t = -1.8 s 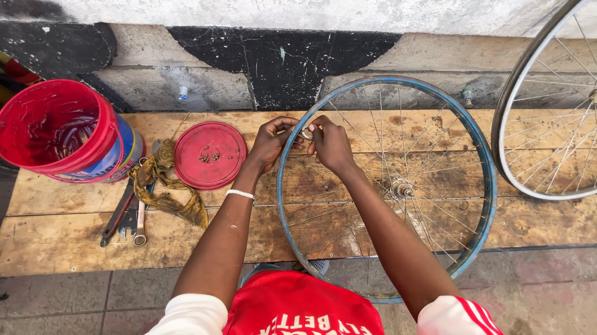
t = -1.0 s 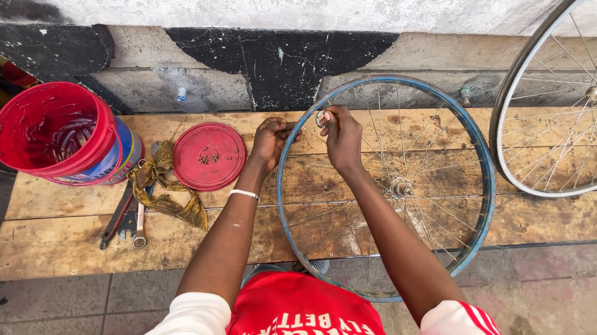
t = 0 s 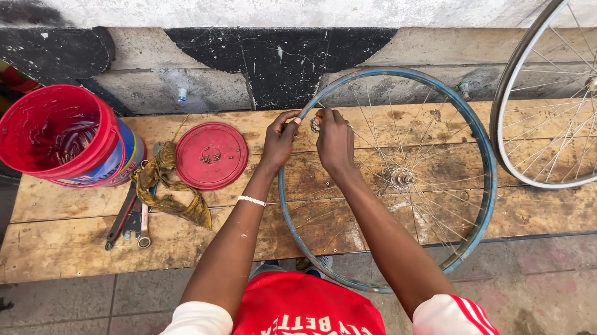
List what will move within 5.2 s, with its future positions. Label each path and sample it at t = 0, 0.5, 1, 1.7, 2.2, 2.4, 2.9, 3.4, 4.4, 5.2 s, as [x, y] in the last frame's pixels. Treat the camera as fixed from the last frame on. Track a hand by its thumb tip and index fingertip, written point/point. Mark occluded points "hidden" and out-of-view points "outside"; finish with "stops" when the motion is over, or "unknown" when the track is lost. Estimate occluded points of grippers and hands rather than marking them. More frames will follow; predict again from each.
round metal spoke wrench: [316, 124] [345, 134] [408, 163] [388, 135] [299, 136] [301, 133] [306, 124] [320, 113] [340, 145] [339, 149]
left hand: [297, 120]/[302, 114] [293, 125]/[299, 119] [299, 123]/[300, 121] [286, 148]/[283, 144] [283, 137]/[284, 141] [281, 137]/[282, 144] [280, 136]/[284, 137] [283, 136]/[285, 129] [279, 134]/[284, 125] [279, 142]/[286, 137]
right hand: [319, 120]/[319, 117] [316, 139]/[313, 132] [353, 160]/[369, 149] [359, 164]/[357, 151] [300, 132]/[297, 128] [303, 129]/[306, 122] [309, 121]/[308, 116] [328, 113]/[325, 105] [303, 142]/[302, 143] [300, 149]/[299, 149]

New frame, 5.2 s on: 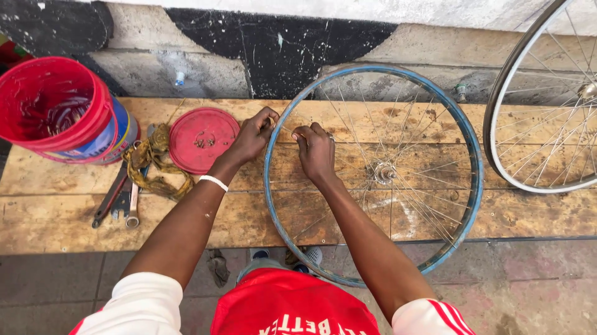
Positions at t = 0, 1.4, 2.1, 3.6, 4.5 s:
left hand: [273, 127]/[280, 123] [266, 137]/[273, 131] [263, 140]/[270, 132] [264, 139]/[268, 129] [266, 136]/[270, 128]
right hand: [293, 135]/[293, 135] [288, 142]/[287, 142] stops

